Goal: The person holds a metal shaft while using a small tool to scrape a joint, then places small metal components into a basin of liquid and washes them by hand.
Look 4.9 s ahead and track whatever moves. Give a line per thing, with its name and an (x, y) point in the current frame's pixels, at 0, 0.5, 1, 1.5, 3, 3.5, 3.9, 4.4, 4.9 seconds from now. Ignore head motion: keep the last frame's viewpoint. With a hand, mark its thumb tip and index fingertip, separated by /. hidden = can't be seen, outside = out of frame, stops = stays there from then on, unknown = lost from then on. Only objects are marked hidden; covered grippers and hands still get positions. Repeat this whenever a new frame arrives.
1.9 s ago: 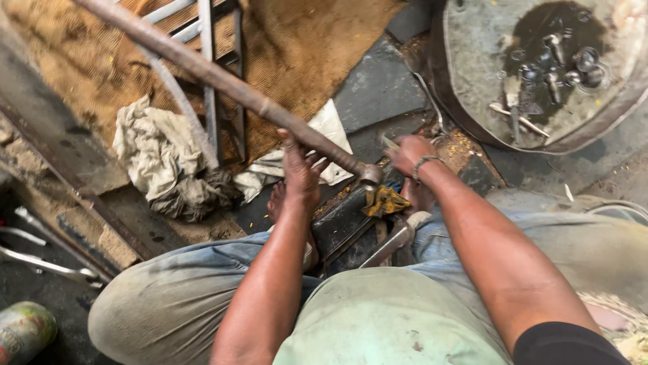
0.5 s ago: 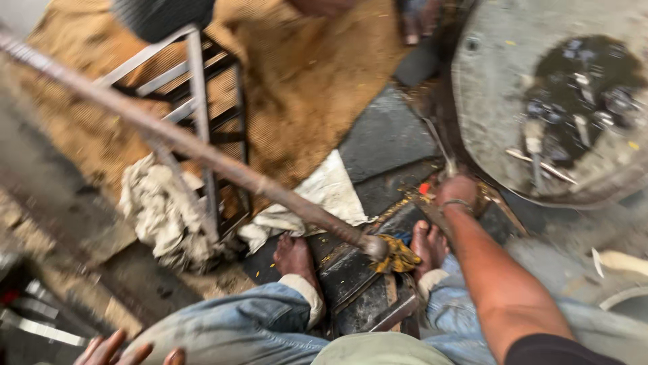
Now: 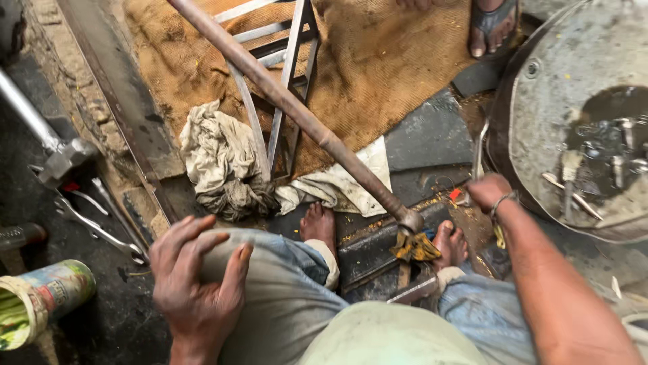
long rusty metal shaft: (265, 83) (265, 83) (265, 83) (265, 83) (319, 86) (341, 84) (339, 87) (346, 86) (346, 89)
round metal basin: (597, 117) (597, 117) (597, 117) (607, 123) (566, 162) (556, 165) (568, 156) (571, 150) (563, 155)
large open-ended wrench: (479, 157) (332, 201) (116, 231) (130, 295) hidden hidden hidden hidden hidden
small yellow-handled scraper blade: (498, 231) (505, 215) (517, 187) (519, 168) (469, 227) (428, 188) (430, 177) (438, 183) (436, 188)
left hand: (243, 246)/(222, 236) (271, 274)/(264, 219) (131, 261)/(110, 245) (88, 258)/(62, 272) (417, 103)/(424, 109) (439, 107)/(443, 112) (443, 111)/(443, 116) (449, 108)/(444, 106) (445, 112)/(440, 111)
right hand: (465, 182)/(473, 195) (352, 320)/(343, 285) (516, 158)/(512, 144) (506, 174)/(517, 170) (446, 195)/(442, 199) (438, 199)/(431, 194) (435, 182)/(439, 182) (450, 191)/(449, 191) (449, 196)/(447, 196)

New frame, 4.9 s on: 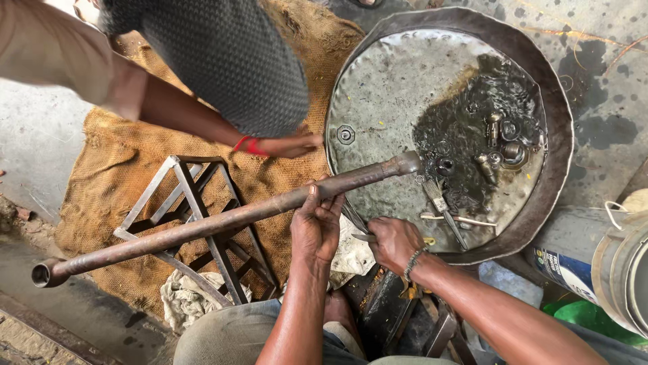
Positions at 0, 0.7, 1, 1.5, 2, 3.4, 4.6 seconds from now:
long rusty metal shaft: (231, 219) (241, 219) (237, 221) (230, 214) (230, 219) (199, 220) (208, 232)
round metal basin: (449, 136) (411, 153) (401, 154) (398, 146) (398, 146) (363, 149) (368, 141)
small yellow-handled scraper blade: (367, 238) (366, 266) (384, 274) (462, 218) (541, 161) hidden hidden
left hand: (312, 191)/(314, 184) (314, 196)/(326, 191) (312, 198)/(323, 194) (320, 197)/(330, 195) (321, 203)/(332, 202) (302, 203)/(300, 211) (301, 213)/(304, 216)
right hand: (383, 236)/(380, 239) (330, 270)/(323, 266) (341, 280)/(323, 272) (362, 294)/(357, 284) (511, 171)/(530, 174) (441, 196)/(446, 181) (385, 163)/(376, 155)

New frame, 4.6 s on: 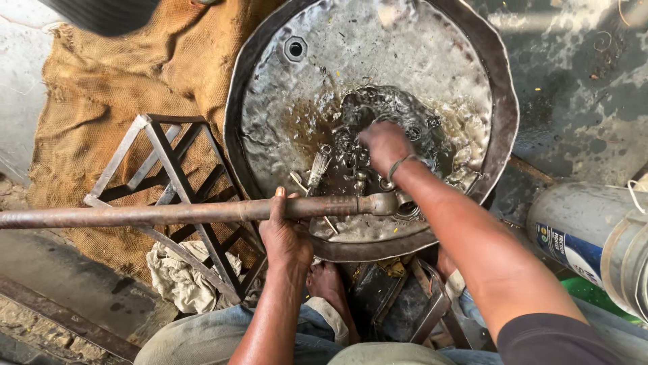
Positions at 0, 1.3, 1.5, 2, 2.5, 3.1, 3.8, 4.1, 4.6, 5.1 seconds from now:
long rusty metal shaft: (172, 214) (135, 218) (130, 214) (141, 211) (143, 210) (146, 213) (138, 203) (142, 204) (147, 201) (153, 192)
small dark wet rag: hidden (363, 174) (357, 193) (353, 204) (362, 191) (371, 187) (387, 174) (363, 193) (370, 194) (353, 202)
left hand: (279, 194)/(282, 197) (337, 190)/(348, 190) (337, 187)/(345, 188) (339, 185)/(349, 186) (339, 188)/(351, 184) (340, 182)/(350, 178) (343, 180)/(347, 177) (340, 181)/(342, 168) (343, 174)/(352, 175) (347, 173)/(355, 176)
right hand: (374, 139)/(365, 130) (370, 185)/(373, 165) (364, 197)/(356, 180) (354, 209)/(351, 198) (362, 196)/(361, 185) (370, 194)/(365, 182) (395, 188)/(391, 162) (366, 205)/(366, 191) (370, 193)/(378, 191) (371, 215)/(362, 205)

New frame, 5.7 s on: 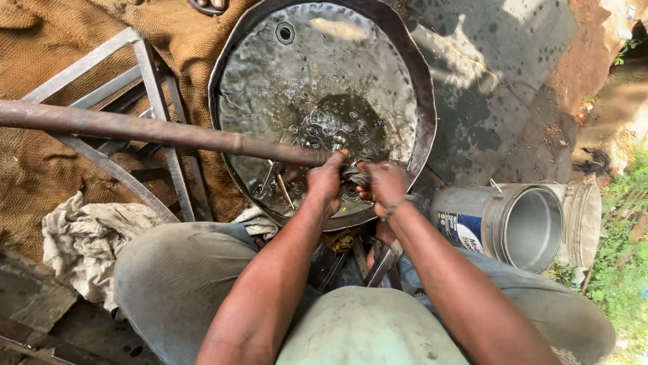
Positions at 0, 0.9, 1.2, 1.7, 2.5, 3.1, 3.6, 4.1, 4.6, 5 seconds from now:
long rusty metal shaft: (137, 129) (134, 134) (129, 124) (129, 118) (125, 121) (127, 122) (127, 123) (138, 121) (133, 119) (131, 121)
small dark wet rag: (356, 175) (359, 169) (358, 166) (361, 158) (355, 168) (348, 160) (355, 156) (358, 163) (369, 163) (353, 163)
right hand: (368, 163)/(370, 167) (361, 163)/(369, 166) (372, 187)/(358, 169) (362, 161)/(377, 154) (361, 182)/(362, 169) (366, 178)/(357, 166) (361, 155)/(367, 160) (370, 168)/(365, 156) (378, 156)/(379, 153) (367, 173)/(363, 168)

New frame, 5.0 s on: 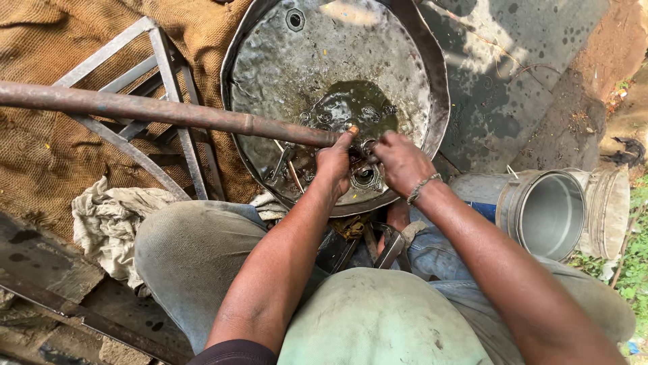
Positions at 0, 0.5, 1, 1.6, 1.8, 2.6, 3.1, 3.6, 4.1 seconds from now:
long rusty metal shaft: (147, 111) (149, 113) (147, 116) (140, 112) (137, 116) (131, 117) (117, 125) (121, 143) (104, 154)
small dark wet rag: (369, 150) (370, 155) (379, 140) (353, 150) (348, 145) (353, 173) (345, 170) (337, 169) (341, 183)
left hand: (349, 132)/(353, 137) (351, 136)/(352, 141) (338, 124)/(352, 137) (343, 138)/(350, 143) (336, 131)/(337, 136) (303, 130)/(311, 139) (314, 143)/(312, 148) (274, 151)/(269, 153) (282, 147)/(286, 154)
right hand: (383, 160)/(379, 155) (367, 165)/(371, 159) (371, 158)/(376, 152) (361, 141)/(363, 137) (355, 144)/(358, 140) (364, 189)/(357, 159) (356, 193)/(357, 188) (342, 180)/(346, 168) (350, 198)/(363, 185)

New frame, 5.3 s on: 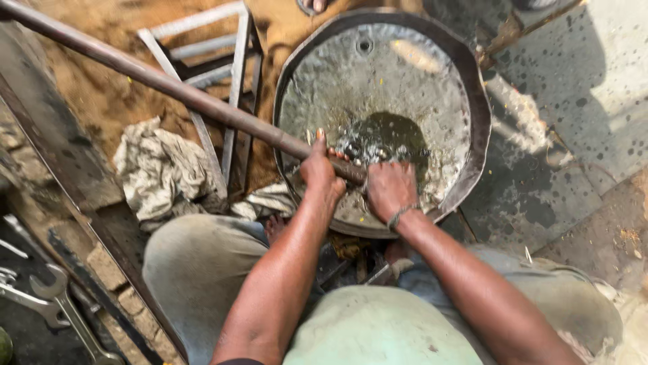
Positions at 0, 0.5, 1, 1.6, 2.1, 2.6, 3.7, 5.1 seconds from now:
long rusty metal shaft: (167, 86) (187, 87) (212, 98) (214, 95) (217, 91) (224, 91) (222, 87) (247, 83)
small dark wet rag: (367, 180) (373, 181) (383, 176) (382, 162) (358, 181) (364, 179) (358, 172) (370, 178)
left hand: (319, 137)/(325, 145) (327, 136)/(331, 146) (327, 131)/(327, 143) (315, 130)/(326, 147) (305, 129)/(314, 139) (311, 130)/(318, 141) (324, 130)/(323, 136) (335, 133)/(334, 138)
right hand: (373, 180)/(375, 177) (364, 197)/(370, 195) (385, 195)/(379, 163) (380, 166)/(376, 151) (352, 185)/(362, 174) (359, 173)/(367, 176) (360, 181)/(366, 140) (372, 183)/(367, 164)

